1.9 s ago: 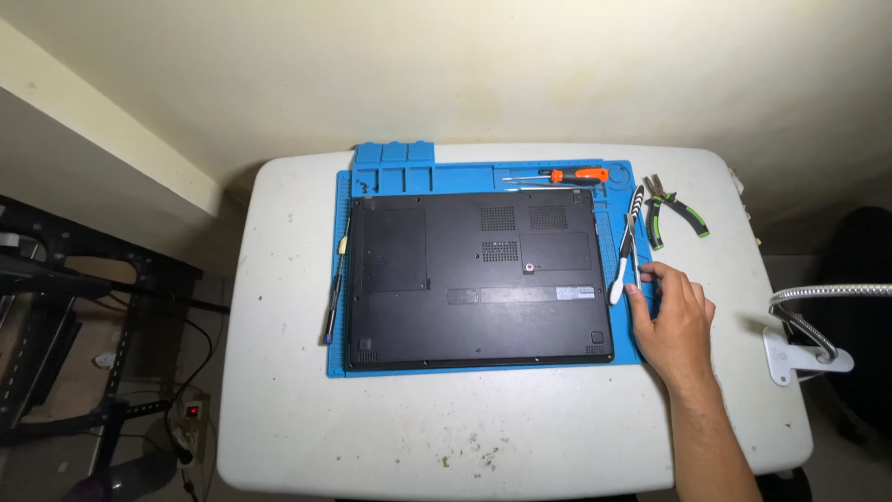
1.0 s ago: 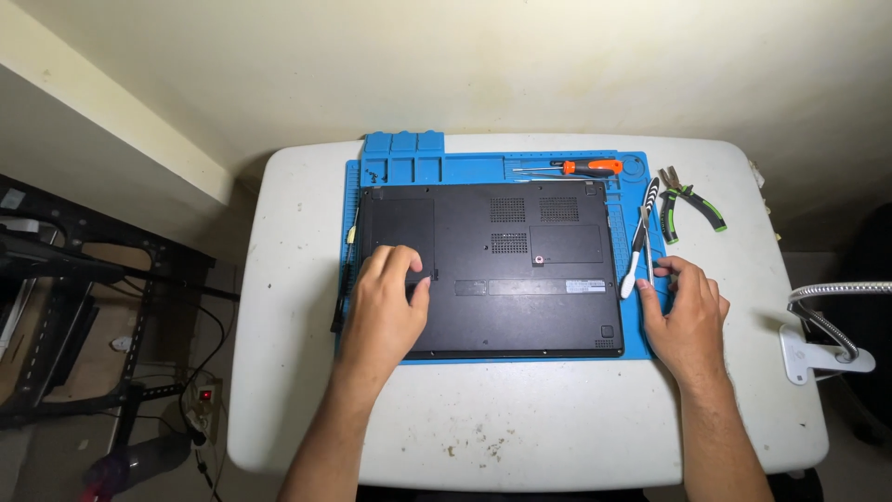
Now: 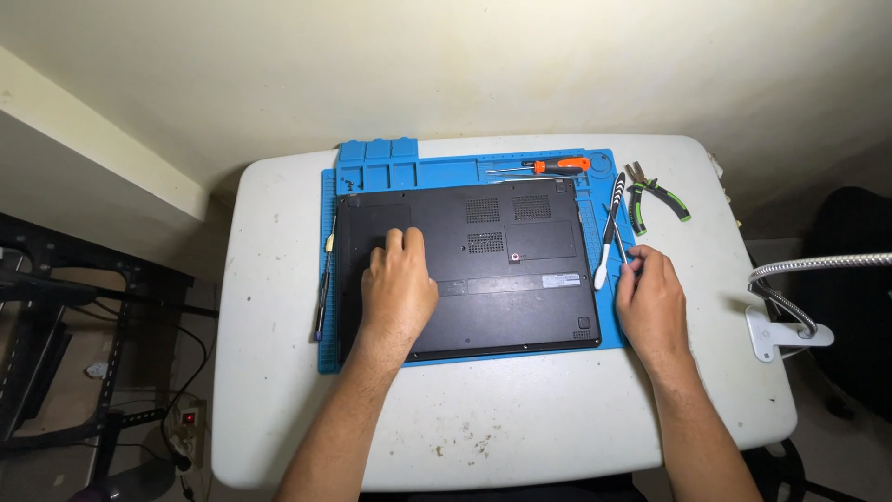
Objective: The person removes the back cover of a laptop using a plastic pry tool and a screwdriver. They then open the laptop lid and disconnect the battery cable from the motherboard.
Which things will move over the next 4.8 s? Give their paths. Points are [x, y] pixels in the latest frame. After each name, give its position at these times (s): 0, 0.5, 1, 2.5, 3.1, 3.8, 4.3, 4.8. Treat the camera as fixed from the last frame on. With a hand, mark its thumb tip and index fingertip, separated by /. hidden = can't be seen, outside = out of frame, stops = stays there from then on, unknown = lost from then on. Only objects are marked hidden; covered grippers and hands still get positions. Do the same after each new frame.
metal pry tool: [623, 257] [569, 275] [551, 292] [445, 268] [427, 272] [455, 274] [455, 268] [448, 267]
left hand: [417, 282]/[418, 260] [410, 283]/[414, 267] [409, 270]/[416, 248] [388, 292]/[379, 289] [394, 290]/[391, 284] [406, 288]/[392, 266] [411, 284]/[394, 258] [412, 278]/[391, 251]
right hand: [631, 266]/[635, 252] [585, 286]/[580, 281] [561, 301]/[561, 296] [471, 271]/[461, 265] [461, 272]/[456, 272] [467, 274]/[469, 275] [464, 268]/[468, 272] [457, 271]/[459, 276]

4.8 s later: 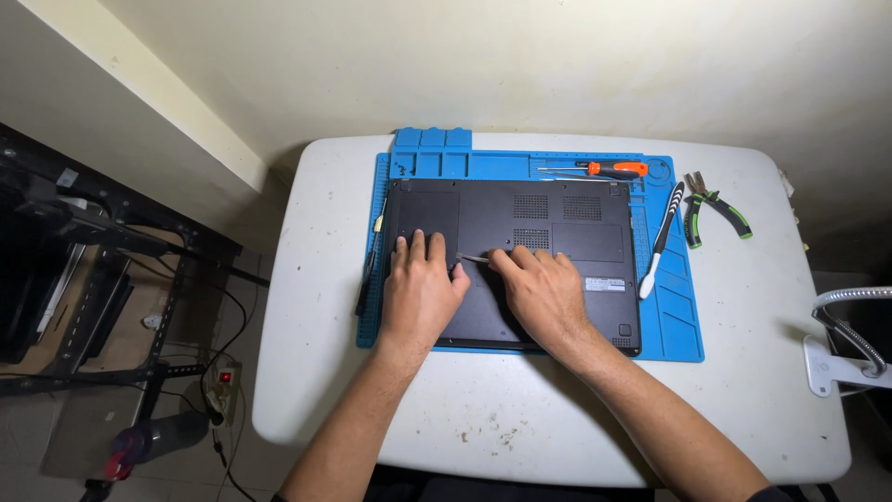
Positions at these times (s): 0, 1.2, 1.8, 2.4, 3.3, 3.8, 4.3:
metal pry tool: [493, 261] [662, 248] [678, 261] stops
left hand: [456, 268]/[438, 240] [454, 268]/[446, 249] [456, 264]/[443, 249] [456, 267]/[444, 265] [459, 268]/[447, 256] [456, 269]/[433, 225] [450, 263]/[434, 225]
right hand: [501, 266]/[502, 271] [674, 256]/[672, 253] [480, 274]/[490, 209] [459, 264]/[478, 180] [460, 262]/[464, 177] stops

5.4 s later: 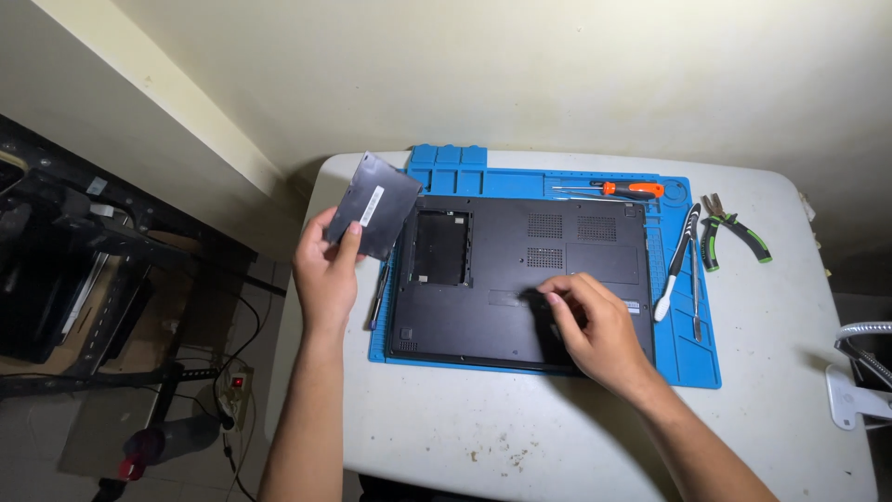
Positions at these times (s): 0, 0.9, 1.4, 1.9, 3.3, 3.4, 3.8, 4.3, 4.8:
metal pry tool: [694, 286] [694, 286] [694, 286] [694, 286] [582, 343] [584, 345] [586, 337] [589, 316] [592, 318]
left hand: [356, 223]/[342, 206] [347, 222]/[333, 212] [348, 225]/[331, 214] [349, 229]/[333, 217] [573, 383]/[592, 379] [579, 390]/[589, 391] [587, 376]/[588, 383] [572, 338]/[593, 343] [588, 345]/[606, 347]
right hand: [549, 298]/[541, 295] [653, 315]/[656, 297] [601, 293]/[601, 277] [592, 265]/[593, 250] [568, 351]/[583, 356] [566, 350]/[581, 359] [566, 339]/[582, 356] [613, 300]/[615, 313] [615, 285]/[619, 286]

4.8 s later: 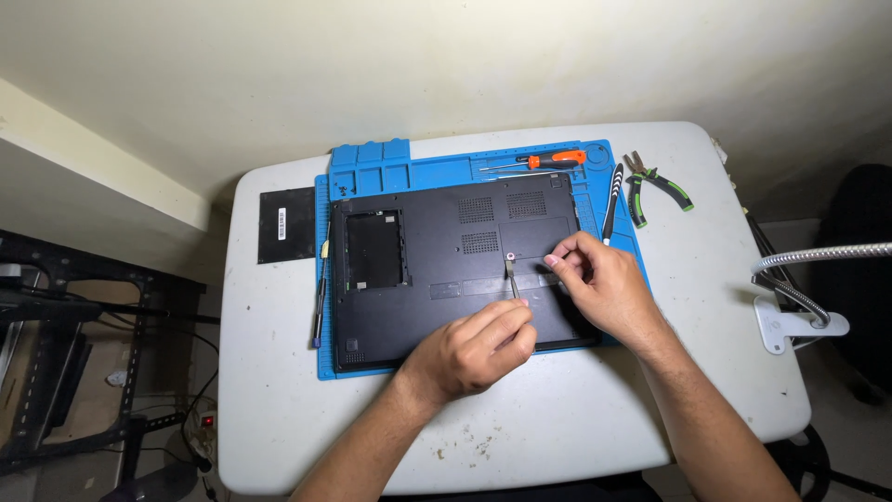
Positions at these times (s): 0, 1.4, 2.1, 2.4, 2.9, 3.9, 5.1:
metal pry tool: [517, 304] [513, 322] [511, 328] [494, 309] [435, 257] [347, 219] [409, 235]
small black RAM cover with screw: [535, 238] [535, 238] [535, 238] [535, 238] [527, 242] [530, 242] [448, 266]
left hand: [523, 330]/[543, 328] [506, 340]/[512, 365] [522, 349]/[518, 360] [501, 329]/[506, 330] [443, 256]/[422, 255] [346, 225]/[343, 232] [431, 260]/[408, 270]
right hand: [552, 260]/[557, 261] [515, 264]/[514, 225] [513, 259]/[496, 245] [512, 258]/[491, 236] [510, 266]/[510, 204] [512, 246]/[506, 220] [483, 292]/[477, 290]

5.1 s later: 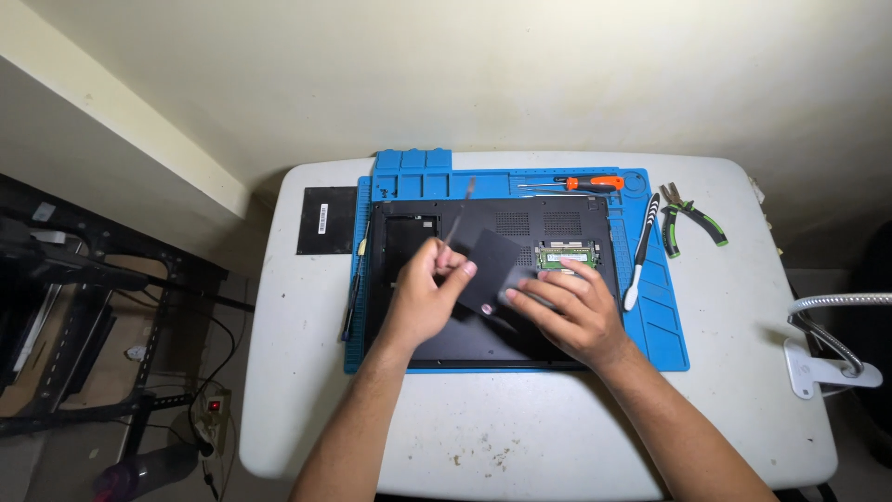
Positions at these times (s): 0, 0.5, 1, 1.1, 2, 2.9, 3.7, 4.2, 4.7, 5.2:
metal pry tool: [449, 237] [285, 218] [309, 216] [325, 213] [665, 258] hidden hidden [645, 281] [645, 281] [642, 291]
small black RAM cover with screw: [486, 271] [323, 229] [336, 230] stops
left hand: [465, 264]/[442, 271] [310, 231]/[297, 240] [333, 218]/[318, 234] [337, 218]/[333, 235] [460, 260]/[449, 257] [430, 248]/[423, 252] [396, 236]/[392, 240] [382, 319]/[376, 302] [385, 356]/[373, 333] [386, 349]/[371, 330]
right hand: [516, 299]/[511, 297] [528, 288]/[531, 273] [530, 284]/[531, 269] [531, 281]/[533, 264] [666, 250]/[669, 249] [646, 261]/[657, 265] [641, 258]/[658, 252] [612, 327]/[626, 295] [660, 342]/[673, 328] [675, 328]/[675, 330]

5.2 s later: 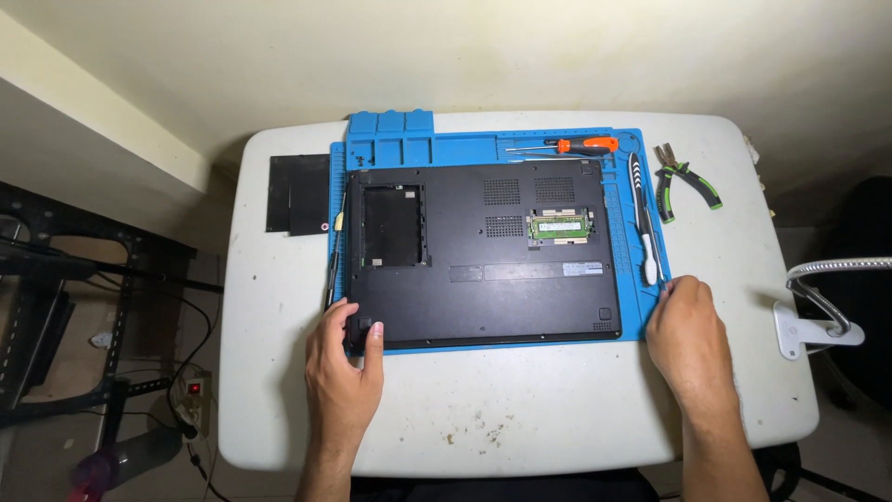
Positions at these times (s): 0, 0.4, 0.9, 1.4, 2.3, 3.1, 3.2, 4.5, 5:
metal pry tool: [656, 262] [634, 250] [415, 356] [399, 358] [425, 315] [428, 343] [433, 361] [419, 410] [434, 429]
left hand: [374, 330]/[357, 310] [394, 341]/[386, 323] [431, 348]/[443, 348] [416, 359]/[416, 352] [440, 326]/[439, 333] [439, 343]/[442, 352] [436, 351]/[441, 363] [436, 375]/[440, 393] [461, 412]/[457, 432]
right hand: [672, 295]/[671, 297] [685, 308]/[676, 306] [495, 371]/[500, 379] [514, 346]/[537, 336] [517, 341]/[531, 334] [516, 342]/[528, 335] [515, 341]/[526, 335] [506, 349]/[527, 331] [497, 343]/[519, 319]

